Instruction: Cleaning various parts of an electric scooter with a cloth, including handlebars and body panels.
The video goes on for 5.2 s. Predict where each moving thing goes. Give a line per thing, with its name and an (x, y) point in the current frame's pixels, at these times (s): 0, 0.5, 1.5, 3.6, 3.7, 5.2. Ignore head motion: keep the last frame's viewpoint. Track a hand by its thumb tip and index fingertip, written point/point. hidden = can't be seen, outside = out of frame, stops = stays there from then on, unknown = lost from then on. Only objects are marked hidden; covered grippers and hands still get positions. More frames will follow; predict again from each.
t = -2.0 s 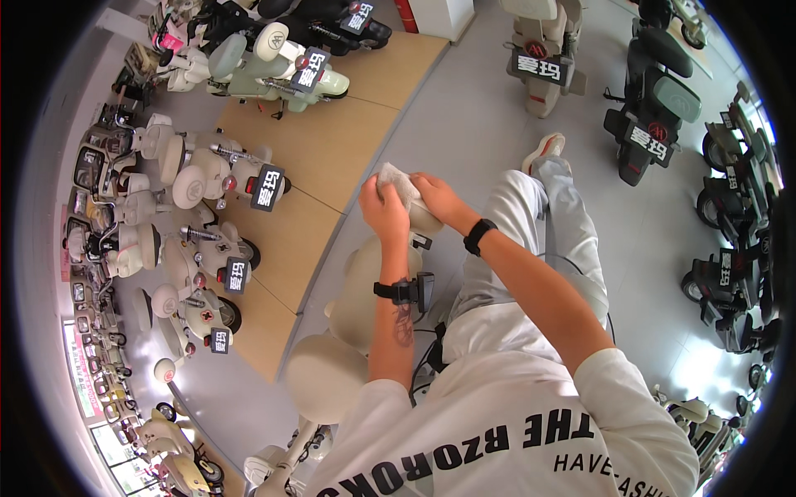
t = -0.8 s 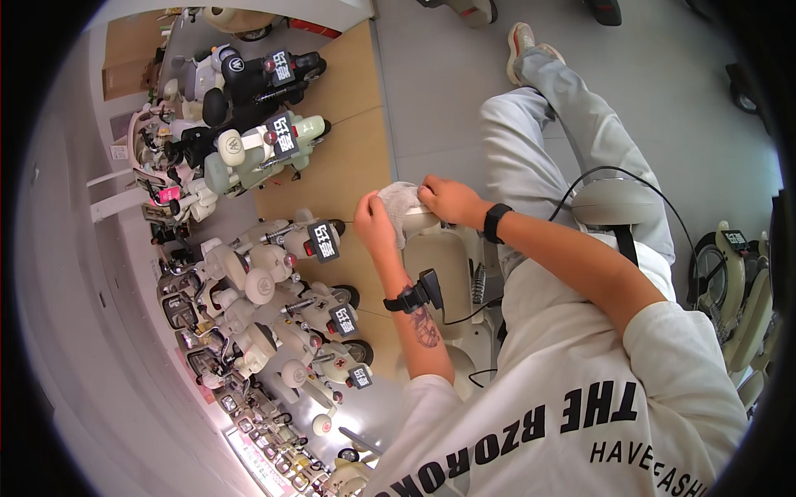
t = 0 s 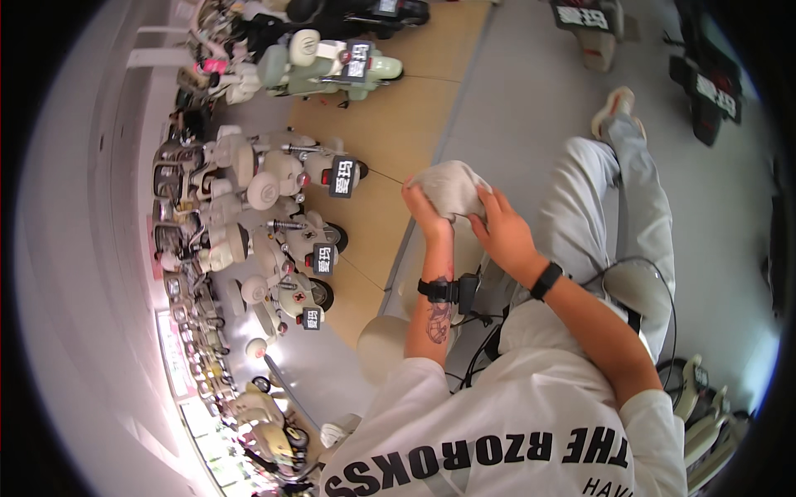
beige cleaning cloth: (449, 189) (435, 192) (462, 202) hidden hidden hidden
left hand: (409, 184)/(416, 170) (431, 172)/(433, 168) (443, 183)/(445, 175) unknown
right hand: (473, 217)/(481, 190) (457, 216)/(453, 193) (489, 212)/(476, 206) unknown

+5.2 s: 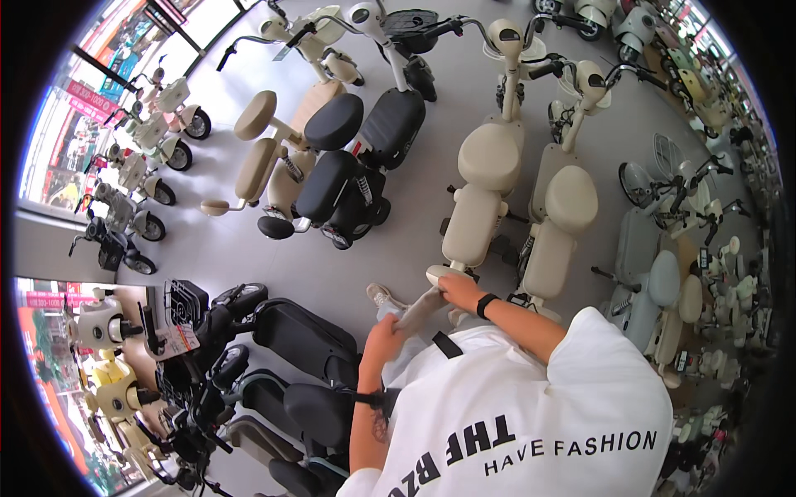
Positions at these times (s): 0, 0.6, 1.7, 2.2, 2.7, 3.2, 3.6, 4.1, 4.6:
beige cleaning cloth: (420, 311) (444, 246) (389, 42) (354, 35) (354, 32) (357, 41) stops
left hand: (396, 333)/(394, 325) (419, 236)/(427, 230) (375, 51)/(365, 48) (331, 45)/(333, 44) (343, 47)/(347, 46) (350, 57)/(357, 58) (345, 50)/(349, 50) (350, 51)/(354, 51) (342, 54)/(347, 53)
right hand: (444, 294)/(442, 288) (462, 256)/(465, 258) (409, 43)/(418, 45) (385, 22)/(384, 18) (367, 17)/(367, 13) (368, 20)/(369, 14) (365, 13)/(368, 9) (363, 13)/(363, 7) (355, 16)/(360, 9)

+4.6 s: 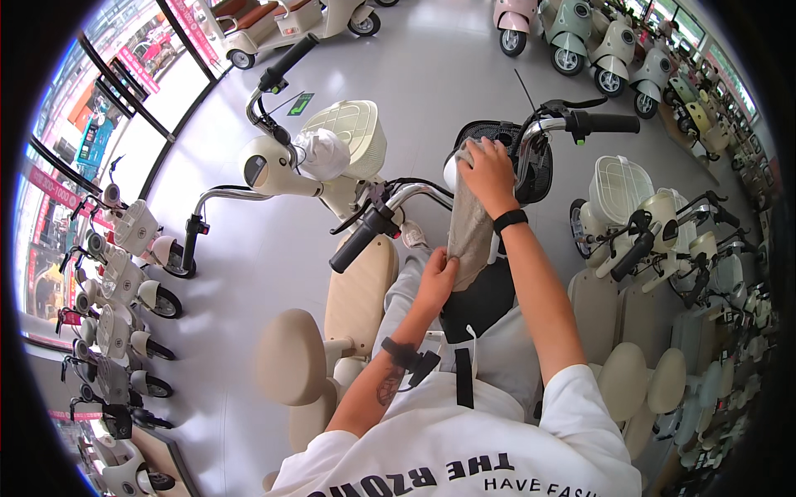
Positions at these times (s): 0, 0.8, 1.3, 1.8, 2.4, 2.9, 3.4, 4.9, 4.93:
beige cleaning cloth: (470, 224) (444, 197) (440, 196) (441, 198) (435, 211) (436, 214) (430, 225) (485, 188) (487, 188)
black scooter's handlebar with white display: (473, 169) (469, 172) (466, 169) (474, 168) (472, 174) (473, 172) (477, 172) (548, 182) (549, 181)
left hand: (453, 259)/(456, 251) (408, 231)/(410, 220) (402, 237)/(404, 229) (398, 235)/(401, 227) (396, 231)/(398, 222) (395, 231)/(396, 225) (377, 237)/(381, 230) (429, 163)/(429, 159) (430, 163)/(430, 160)
right hand: (463, 162)/(469, 145) (463, 163)/(475, 146) (458, 159)/(471, 146) (457, 170)/(468, 152) (456, 173)/(466, 156) (463, 185)/(470, 163) (460, 194)/(468, 170) (524, 202)/(535, 171) (525, 202)/(536, 172)

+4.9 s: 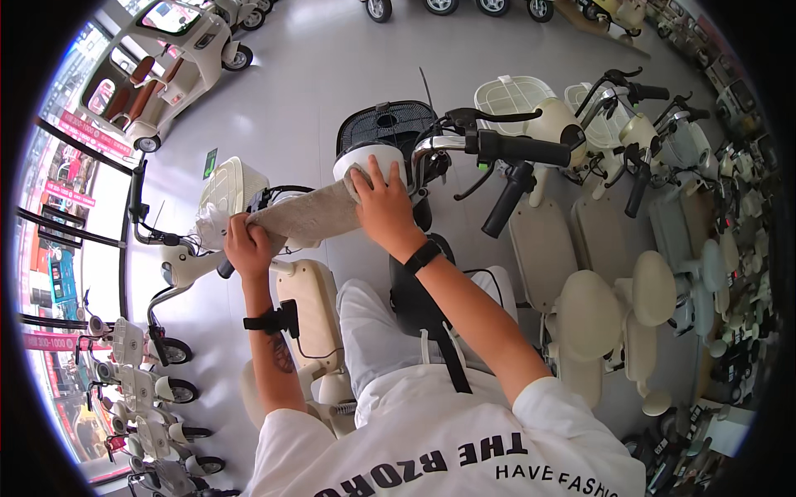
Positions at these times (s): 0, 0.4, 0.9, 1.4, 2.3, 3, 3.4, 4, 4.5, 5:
beige cleaning cloth: (310, 215) (314, 219) (363, 202) (349, 205) (393, 253) (413, 153) (393, 168) (395, 201) (381, 187) (389, 174)
black scooter's handlebar with white display: (369, 173) (367, 176) (390, 159) (394, 165) (410, 183) (405, 178) (393, 181) (391, 181) (394, 166) (392, 149)
left hand: (250, 225)/(250, 220) (253, 228)/(252, 221) (305, 222)/(298, 215) (285, 203)/(285, 198) (329, 262)/(328, 252) (421, 212)/(415, 204) (396, 223)/(393, 215) (383, 230)/(382, 229) (382, 254)/(380, 241) (396, 234)/(389, 220)
right hand: (362, 202)/(355, 170) (370, 225)/(365, 200) (431, 198)/(415, 165) (399, 195)/(393, 165) (427, 227)/(424, 208) (386, 182)/(388, 140) (371, 202)/(361, 160) (372, 191)/(360, 165) (368, 215)/(361, 185) (369, 205)/(371, 166)

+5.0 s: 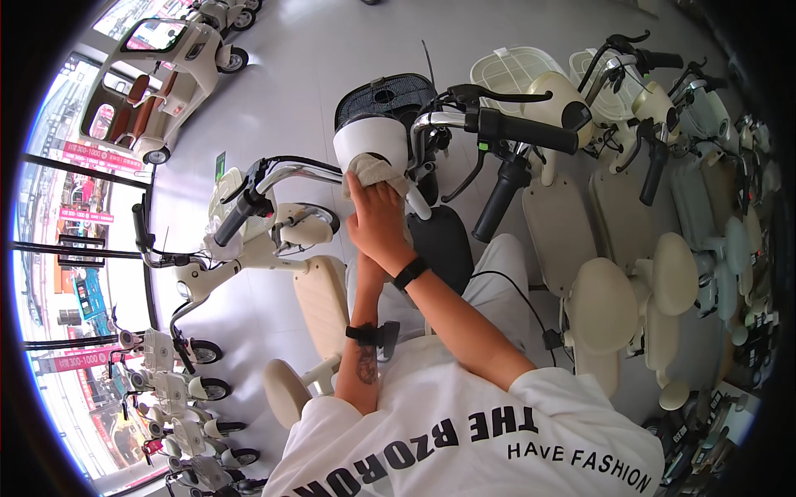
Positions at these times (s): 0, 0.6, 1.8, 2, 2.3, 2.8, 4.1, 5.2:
beige cleaning cloth: (374, 175) (392, 173) (392, 126) (398, 135) (396, 145) (382, 190) (384, 223) (397, 215)
left hand: (389, 237)/(383, 221) (375, 190)/(369, 183) (405, 204)/(407, 201) (408, 216)/(410, 212) (409, 209)/(412, 207) (405, 232)/(394, 217) (393, 231)/(398, 229) (377, 223)/(384, 224)
right hand: (356, 212)/(351, 172) (396, 147)/(401, 110) (366, 150)/(358, 125) (367, 170)/(360, 146) (380, 149)/(372, 119) (368, 226)/(366, 203) (389, 234)/(389, 220) (406, 202)/(412, 189)

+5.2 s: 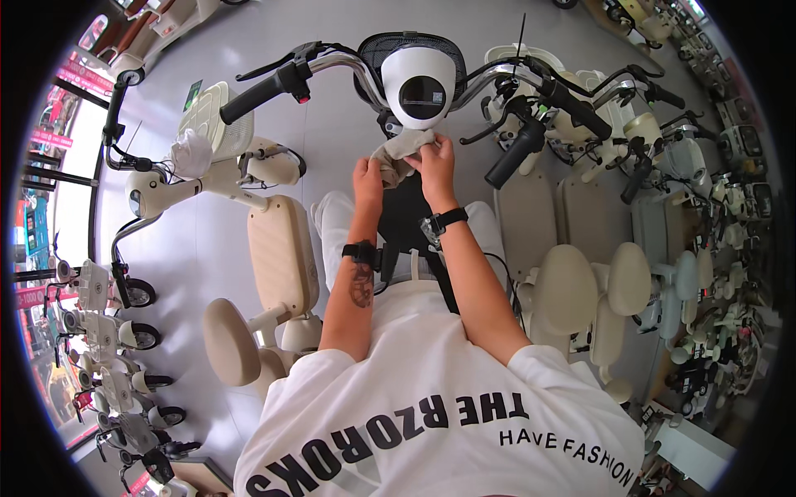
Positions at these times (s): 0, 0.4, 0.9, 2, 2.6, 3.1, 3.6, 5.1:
beige cleaning cloth: (399, 154) (405, 143) (371, 147) (395, 166) (390, 168) (394, 168) (396, 167) (395, 161)
left hand: (375, 158)/(380, 162) (374, 159)/(381, 162) (381, 158)/(388, 159) (373, 175)/(377, 180) (365, 179)/(369, 184) (373, 179)/(378, 183) stops
right hand: (417, 142)/(423, 132) (431, 108)/(414, 120) (394, 112)/(386, 121) (417, 125)/(405, 147) (414, 127)/(410, 140) (417, 127)/(409, 138) (416, 128)/(407, 141) (422, 129)/(402, 135)

